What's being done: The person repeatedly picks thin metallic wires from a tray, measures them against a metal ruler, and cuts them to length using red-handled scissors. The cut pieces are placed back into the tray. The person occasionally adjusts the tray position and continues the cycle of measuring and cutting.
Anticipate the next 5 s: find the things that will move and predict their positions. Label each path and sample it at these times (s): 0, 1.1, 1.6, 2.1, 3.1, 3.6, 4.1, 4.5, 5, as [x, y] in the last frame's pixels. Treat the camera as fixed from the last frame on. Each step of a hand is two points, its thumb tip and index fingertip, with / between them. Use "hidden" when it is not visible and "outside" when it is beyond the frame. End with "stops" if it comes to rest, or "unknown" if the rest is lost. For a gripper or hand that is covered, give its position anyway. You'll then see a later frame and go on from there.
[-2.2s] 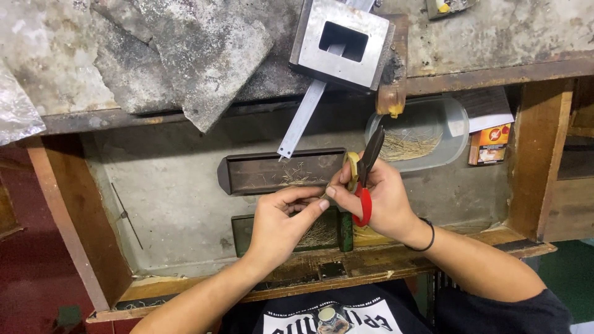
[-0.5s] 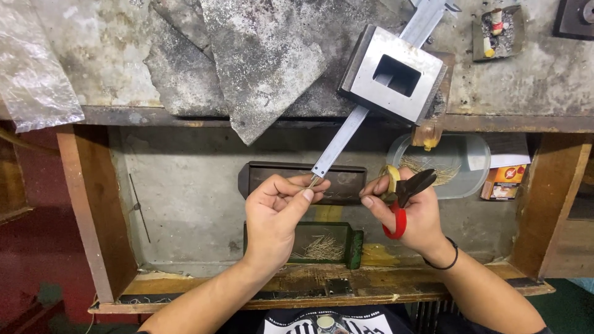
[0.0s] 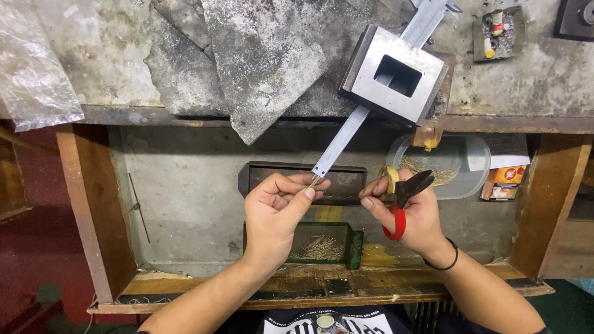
red and yellow handled scissors: [402, 195] [390, 201] [370, 211] [362, 210] [356, 207] [355, 208] [348, 228] [344, 227] [339, 222]
small bunch of thin metal wires: [313, 184] [313, 184] [312, 184] [311, 184] [310, 185] [310, 186] [308, 209] [303, 208] [300, 220]
left hand: [313, 191]/[306, 192] [311, 191]/[306, 193] [311, 190]/[308, 192] [312, 191]/[306, 192] [311, 191]/[306, 193] [311, 193]/[306, 195] [308, 213]/[300, 217] [305, 211]/[299, 215] [303, 223]/[296, 225]
right hand: [361, 201]/[374, 196] [378, 222]/[387, 208] [364, 238]/[375, 228] [355, 234]/[361, 224] [347, 232]/[357, 219] [346, 232]/[359, 227] [343, 248]/[357, 244] [341, 242]/[359, 243] [338, 242]/[356, 241]

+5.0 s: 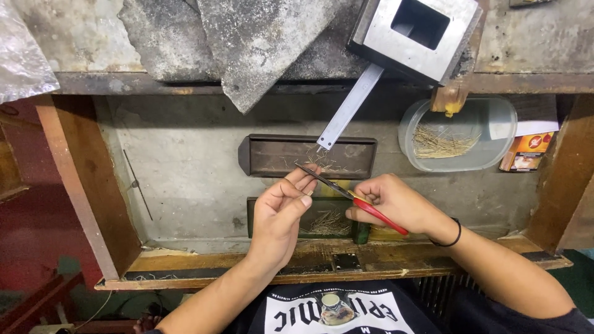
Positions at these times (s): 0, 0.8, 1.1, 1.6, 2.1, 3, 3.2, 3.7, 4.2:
red and yellow handled scissors: [350, 196] [354, 194] [356, 193] [374, 195] [407, 203] outside outside outside outside
small bunch of thin metal wires: [308, 195] [308, 209] [311, 212] [309, 210] hidden hidden hidden hidden hidden
left hand: [312, 198]/[304, 200] [312, 211]/[302, 215] [314, 216]/[302, 220] [308, 215]/[303, 220] [337, 234]/[336, 222] [432, 147]/[455, 147] [426, 141]/[437, 146] [436, 136]/[445, 141] [431, 139]/[446, 141]
right hand: [349, 217]/[367, 216] [353, 213]/[370, 212] [350, 209]/[382, 211] [372, 215]/[402, 215] [408, 224]/[451, 215] outside/[591, 201] outside/[591, 204] outside outside

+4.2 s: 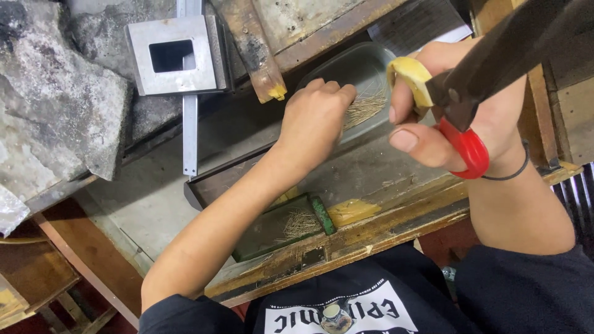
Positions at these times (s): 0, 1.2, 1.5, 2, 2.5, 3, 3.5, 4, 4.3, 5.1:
red and yellow handled scissors: [447, 97] [430, 96] [349, 147] [264, 191] [263, 235] [261, 234] [256, 233] [260, 185] [199, 211] [117, 241]
small bunch of thin metal wires: hidden hidden hidden [242, 210] [234, 206] [230, 207] [229, 206] hidden hidden [111, 232]
left hand: [325, 115]/[337, 110] [358, 108]/[357, 107] [305, 167]/[313, 161] [241, 213]/[247, 212] [226, 208]/[238, 205] [223, 207]/[231, 200] [227, 208]/[232, 196] [203, 214]/[210, 205] [185, 219]/[199, 218] [105, 235]/[125, 231]
right hand: [386, 129]/[395, 115] [377, 126]/[392, 107] [328, 164]/[356, 149] [248, 208]/[250, 199] [240, 226]/[244, 222] [236, 219]/[242, 218] [231, 212]/[236, 217] [244, 195]/[244, 179] [236, 222]/[233, 196] [282, 197]/[286, 204]

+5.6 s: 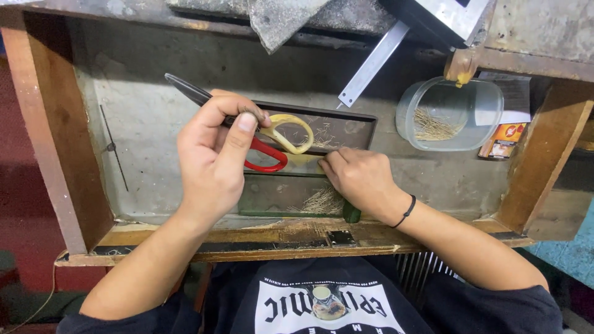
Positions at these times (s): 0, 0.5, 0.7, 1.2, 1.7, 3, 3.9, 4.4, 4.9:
red and yellow handled scissors: [247, 128] [242, 129] [244, 128] [244, 132] [244, 129] [242, 125] [223, 115] [223, 116] [187, 122]
dark brown metal tray: [311, 130] [311, 130] [311, 130] [311, 130] [311, 130] [301, 129] [314, 93] stops
green metal tray: [300, 196] [300, 196] [300, 196] [300, 196] [300, 196] [300, 196] [300, 196] [296, 189] [221, 173]
small bunch of thin metal wires: [249, 113] [253, 115] [256, 114] [258, 115] [259, 113] [251, 114] [224, 106] [226, 108] [151, 113]
left hand: [248, 113]/[259, 119] [254, 117]/[262, 118] [256, 117]/[264, 118] [256, 117]/[264, 120] [257, 114]/[266, 121] [248, 115]/[259, 118] [220, 104]/[229, 110] [221, 105]/[231, 111] [142, 110]/[152, 115]
right hand: [321, 159]/[339, 170] [324, 162]/[346, 173] [318, 163]/[338, 175] [320, 162]/[336, 172] [346, 181]/[327, 160] [342, 156]/[334, 109] [339, 179]/[354, 154] [356, 182]/[355, 173] [274, 164]/[274, 155]

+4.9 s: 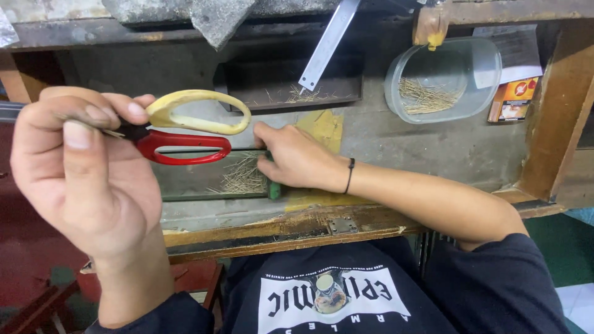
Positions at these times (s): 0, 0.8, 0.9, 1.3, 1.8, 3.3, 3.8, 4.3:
red and yellow handled scissors: [132, 128] [145, 123] [147, 121] [133, 126] [116, 133] [264, 147] [345, 143] [348, 118]
green metal tray: [212, 174] [214, 172] [214, 172] [214, 172] [217, 177] [308, 188] stops
small bunch of thin metal wires: [93, 124] [119, 112] [121, 111] [122, 117] [107, 118] hidden hidden hidden
left hand: [78, 122]/[99, 126] [108, 111]/[126, 113] [109, 111]/[127, 113] [108, 114]/[128, 113] [94, 117]/[119, 114] [266, 136]/[276, 141] [301, 178]/[302, 181] [234, 122]/[235, 125]
right hand: [262, 159]/[260, 150] [318, 169]/[330, 167] [316, 166]/[324, 165] [321, 164]/[328, 163] [263, 196]/[257, 154] [331, 175]/[332, 154] [353, 162]/[360, 140] [360, 143]/[367, 117]

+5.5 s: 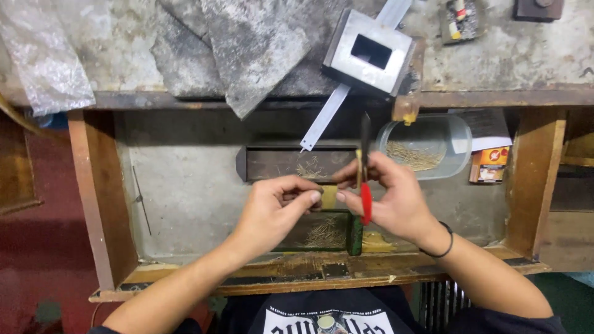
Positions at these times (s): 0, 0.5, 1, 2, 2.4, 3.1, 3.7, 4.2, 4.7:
red and yellow handled scissors: [363, 174] [359, 174] [355, 180] [352, 184] [347, 193] [351, 191] [342, 193] [345, 191] [366, 185]
small bunch of thin metal wires: [318, 192] [334, 191] [332, 189] [306, 181] [305, 183] [308, 184] [310, 186] [309, 184] [313, 188]
left hand: [317, 196]/[323, 189] [335, 194]/[336, 188] [325, 194]/[333, 187] [306, 185]/[306, 180] [305, 187]/[303, 184] [308, 188]/[306, 186] [310, 187]/[310, 186] [309, 186]/[309, 185] [315, 190]/[314, 189]
right hand: [337, 198]/[344, 173] [337, 192]/[344, 174] [338, 188]/[346, 178] [348, 196]/[367, 188] [348, 210]/[362, 197] [352, 211]/[367, 196] [352, 213]/[362, 200] [346, 213]/[360, 198] [343, 199]/[351, 188]

